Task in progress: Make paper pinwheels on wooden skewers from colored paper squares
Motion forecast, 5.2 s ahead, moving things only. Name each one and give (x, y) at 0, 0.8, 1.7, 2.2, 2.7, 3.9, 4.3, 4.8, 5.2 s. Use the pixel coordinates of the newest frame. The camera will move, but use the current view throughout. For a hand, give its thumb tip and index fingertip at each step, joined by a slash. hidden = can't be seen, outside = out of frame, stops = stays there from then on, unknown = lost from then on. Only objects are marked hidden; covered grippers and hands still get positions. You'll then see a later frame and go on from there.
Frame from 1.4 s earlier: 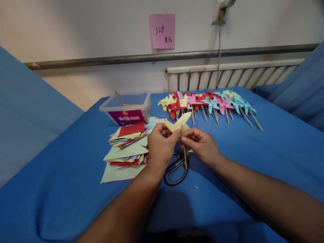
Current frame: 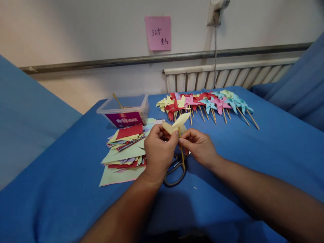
yellow paper pinwheel: (177, 126) (177, 126) (180, 122) (182, 126) (180, 131) (178, 130) (182, 132) (184, 136) (184, 135)
wooden skewer: (182, 149) (182, 149) (184, 145) (184, 148) (186, 153) (173, 152) (177, 155) (178, 158) (178, 160)
left hand: (179, 131)/(172, 130) (180, 132)/(173, 129) (182, 133)/(177, 125) (175, 126)/(173, 125) (179, 129)/(177, 128) (178, 128)/(176, 126) (183, 132)/(181, 128) (184, 133)/(185, 129) (186, 135)/(187, 131)
right hand: (177, 139)/(183, 143) (178, 138)/(183, 142) (181, 134)/(183, 137) (180, 135)/(178, 135) (178, 140)/(178, 141) (186, 132)/(185, 133) (187, 129)/(187, 132) (188, 129)/(187, 128) (187, 131)/(187, 129)

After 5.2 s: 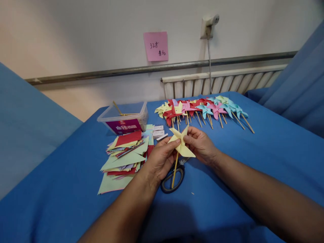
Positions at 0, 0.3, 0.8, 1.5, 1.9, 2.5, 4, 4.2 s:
yellow paper pinwheel: (181, 140) (182, 140) (182, 140) (182, 140) (181, 141) (181, 141) (177, 138) (172, 138)
wooden skewer: (176, 165) (177, 165) (177, 165) (175, 163) (174, 162) (174, 162) (175, 161) (173, 159)
left hand: (183, 141)/(184, 137) (182, 141)/(184, 138) (182, 140)/(183, 137) (182, 140)/(182, 136) (183, 141)/(181, 139) (182, 140)/(181, 138) (176, 139)/(174, 137) (172, 135)/(169, 134)
right hand: (183, 137)/(184, 135) (184, 136)/(184, 135) (184, 136)/(182, 136) (186, 131)/(185, 137) (187, 130)/(185, 138) (186, 132)/(184, 139) (177, 148)/(179, 127) (173, 148)/(179, 134)

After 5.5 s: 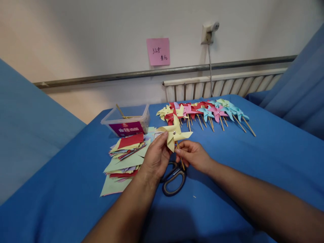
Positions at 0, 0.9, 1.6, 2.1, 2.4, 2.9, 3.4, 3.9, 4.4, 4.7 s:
yellow paper pinwheel: (174, 133) (174, 133) (171, 135) (161, 131) (161, 131) (159, 130) (160, 130) (161, 129) (196, 111) (191, 114)
wooden skewer: (180, 153) (180, 153) (177, 157) (169, 148) (169, 149) (168, 148) (168, 148) (169, 147) (200, 123) (196, 124)
left hand: (169, 132)/(173, 133) (170, 133)/(173, 135) (172, 134)/(170, 134) (164, 131)/(161, 129) (164, 131)/(161, 130) (163, 131)/(159, 128) (163, 131)/(160, 130) (165, 131)/(161, 128) (169, 135)/(167, 132) (174, 138)/(173, 135)
right hand: (174, 150)/(177, 153) (174, 150)/(177, 153) (171, 156)/(173, 157) (168, 161)/(173, 161) (168, 162)/(173, 162) (170, 161)/(173, 162) (170, 161)/(173, 163) (171, 158)/(173, 160) (201, 131)/(200, 134) (199, 132)/(199, 134)

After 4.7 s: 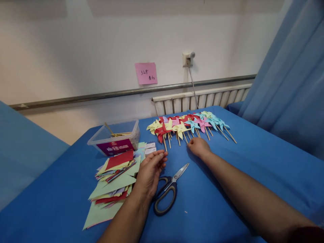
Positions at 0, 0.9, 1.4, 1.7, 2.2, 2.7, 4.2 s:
red paper square: (120, 159) (120, 159) (120, 159) (120, 159) (120, 159) (120, 159) (127, 156)
left hand: (164, 155)/(163, 151) (169, 157)/(168, 155) (171, 158)/(170, 156) (171, 158)/(170, 157) (174, 161)/(173, 160) (178, 169)/(178, 171) (133, 158)/(128, 157)
right hand: (189, 144)/(190, 147) (189, 144)/(190, 146) (187, 143)/(188, 146) (185, 143)/(188, 146) (186, 144)/(189, 146) (174, 155)/(176, 160) (169, 174)/(169, 175)

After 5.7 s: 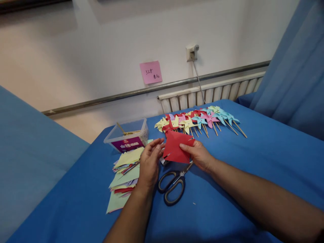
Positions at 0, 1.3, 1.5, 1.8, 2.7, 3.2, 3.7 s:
red paper square: (178, 147) (174, 145) (172, 146) (170, 148) stops
left hand: (162, 146)/(161, 141) (169, 149)/(168, 146) (167, 148)/(167, 146) (169, 148)/(169, 144) (168, 149)/(169, 145) (172, 150)/(172, 147) (176, 153)/(174, 147)
right hand: (181, 146)/(177, 142) (180, 145)/(178, 150) (178, 147)/(179, 152) (177, 150)/(178, 153) (175, 158)/(173, 157) (178, 154)/(180, 157) (178, 153)/(181, 157)

